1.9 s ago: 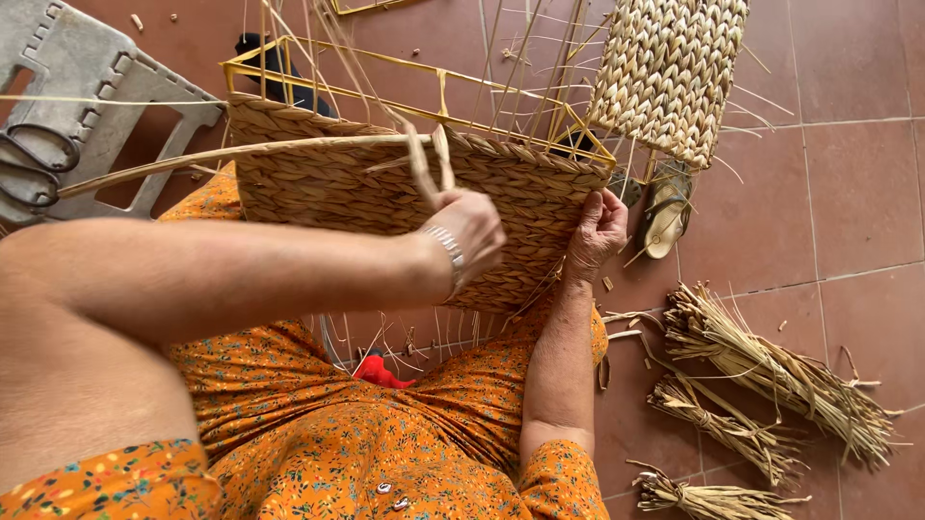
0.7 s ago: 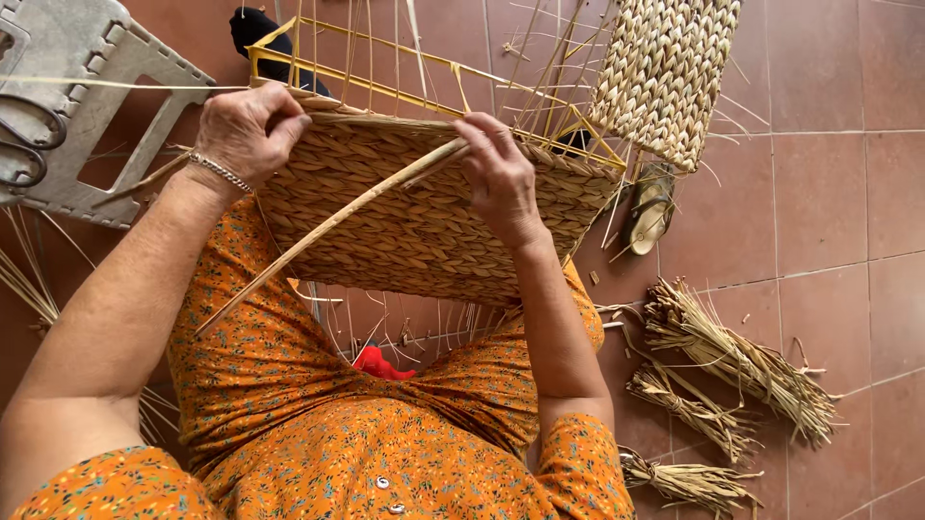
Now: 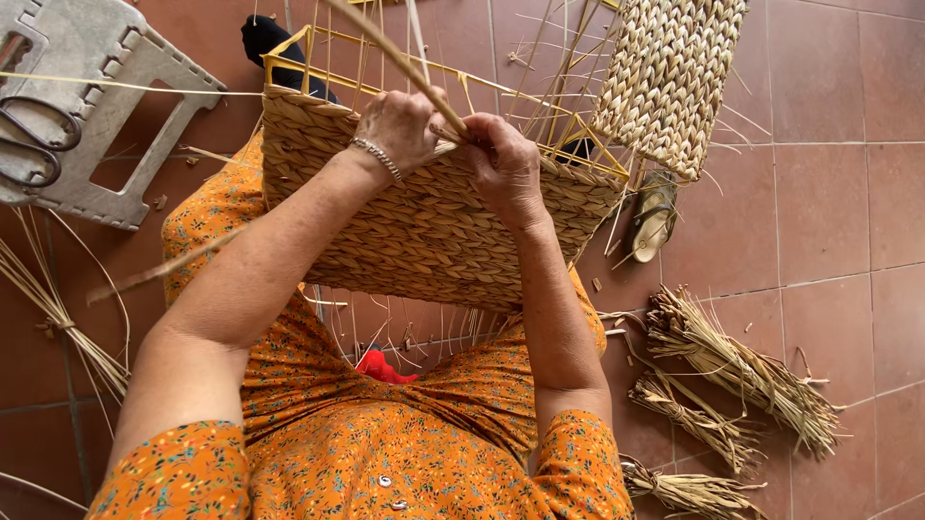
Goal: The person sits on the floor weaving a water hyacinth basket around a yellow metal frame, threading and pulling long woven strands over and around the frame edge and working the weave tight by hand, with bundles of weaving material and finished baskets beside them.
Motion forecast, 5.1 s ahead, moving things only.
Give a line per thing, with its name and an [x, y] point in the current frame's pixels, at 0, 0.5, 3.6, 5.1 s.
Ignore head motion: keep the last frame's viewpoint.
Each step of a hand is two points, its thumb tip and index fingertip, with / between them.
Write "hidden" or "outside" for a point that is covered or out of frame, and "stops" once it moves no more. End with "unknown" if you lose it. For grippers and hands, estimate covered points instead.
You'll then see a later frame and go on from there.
partly woven basket on yellow metal frame: [434, 195] [436, 197] [426, 171] [433, 170]
long water hyacinth weaving strands: [397, 94] [347, 132] [352, 117] [275, 106]
left hand: [444, 114]/[433, 112] [439, 169]/[447, 155] [259, 18]/[248, 10] [416, 103]/[421, 100]
right hand: [465, 145]/[466, 124] [451, 130]/[458, 130] [463, 118]/[468, 110] [458, 118]/[451, 99]

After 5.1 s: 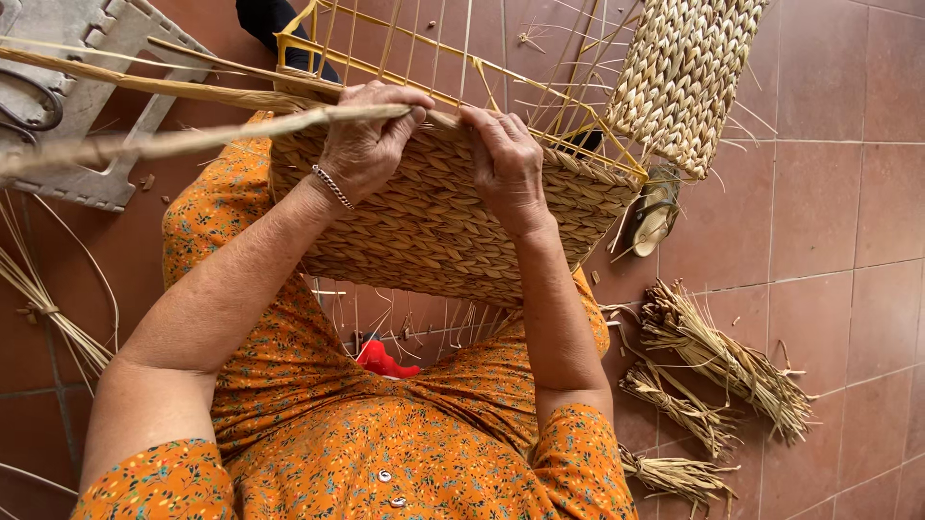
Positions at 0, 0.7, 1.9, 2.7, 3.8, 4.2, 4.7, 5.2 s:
long water hyacinth weaving strands: [275, 108] [289, 96] [234, 125] [259, 107] [304, 82] [288, 96] [280, 125] [274, 144]
left hand: [425, 108]/[431, 105] [454, 90]/[445, 91] [309, 96]/[288, 86] [348, 143]/[334, 120] [423, 86]/[429, 73] [446, 74]/[426, 75] [435, 174]/[437, 148] [332, 120]/[339, 116]
right hand: [470, 128]/[464, 109] [469, 119]/[472, 113] [462, 98]/[470, 94] [433, 143]/[443, 121] [454, 111]/[457, 104] [452, 111]/[455, 104] [434, 118]/[436, 111] [437, 94]/[448, 103]

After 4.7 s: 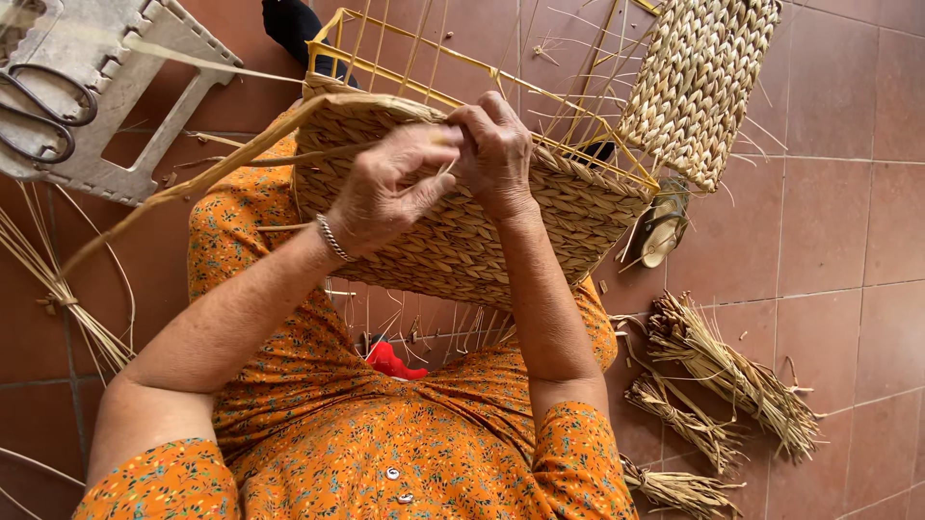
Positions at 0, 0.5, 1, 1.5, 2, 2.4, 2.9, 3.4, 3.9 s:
long water hyacinth weaving strands: [303, 130] [296, 147] [276, 141] [283, 99] [334, 95] [338, 108] [301, 116] [277, 109] [280, 137]
left hand: [452, 181]/[455, 155] [352, 126]/[359, 123] [392, 184]/[374, 129] [364, 89]/[365, 82] [410, 112]/[412, 93] [403, 79]/[406, 99] [375, 96]/[375, 86] [346, 101]/[319, 83] [311, 105]/[277, 107]
right hand: [451, 127]/[453, 120] [455, 104]/[465, 113] [441, 106]/[441, 101] [434, 132]/[434, 101] [445, 114]/[457, 108] [446, 107]/[455, 104] [438, 120]/[434, 112] [668, 226]/[677, 224] [616, 214]/[612, 212]

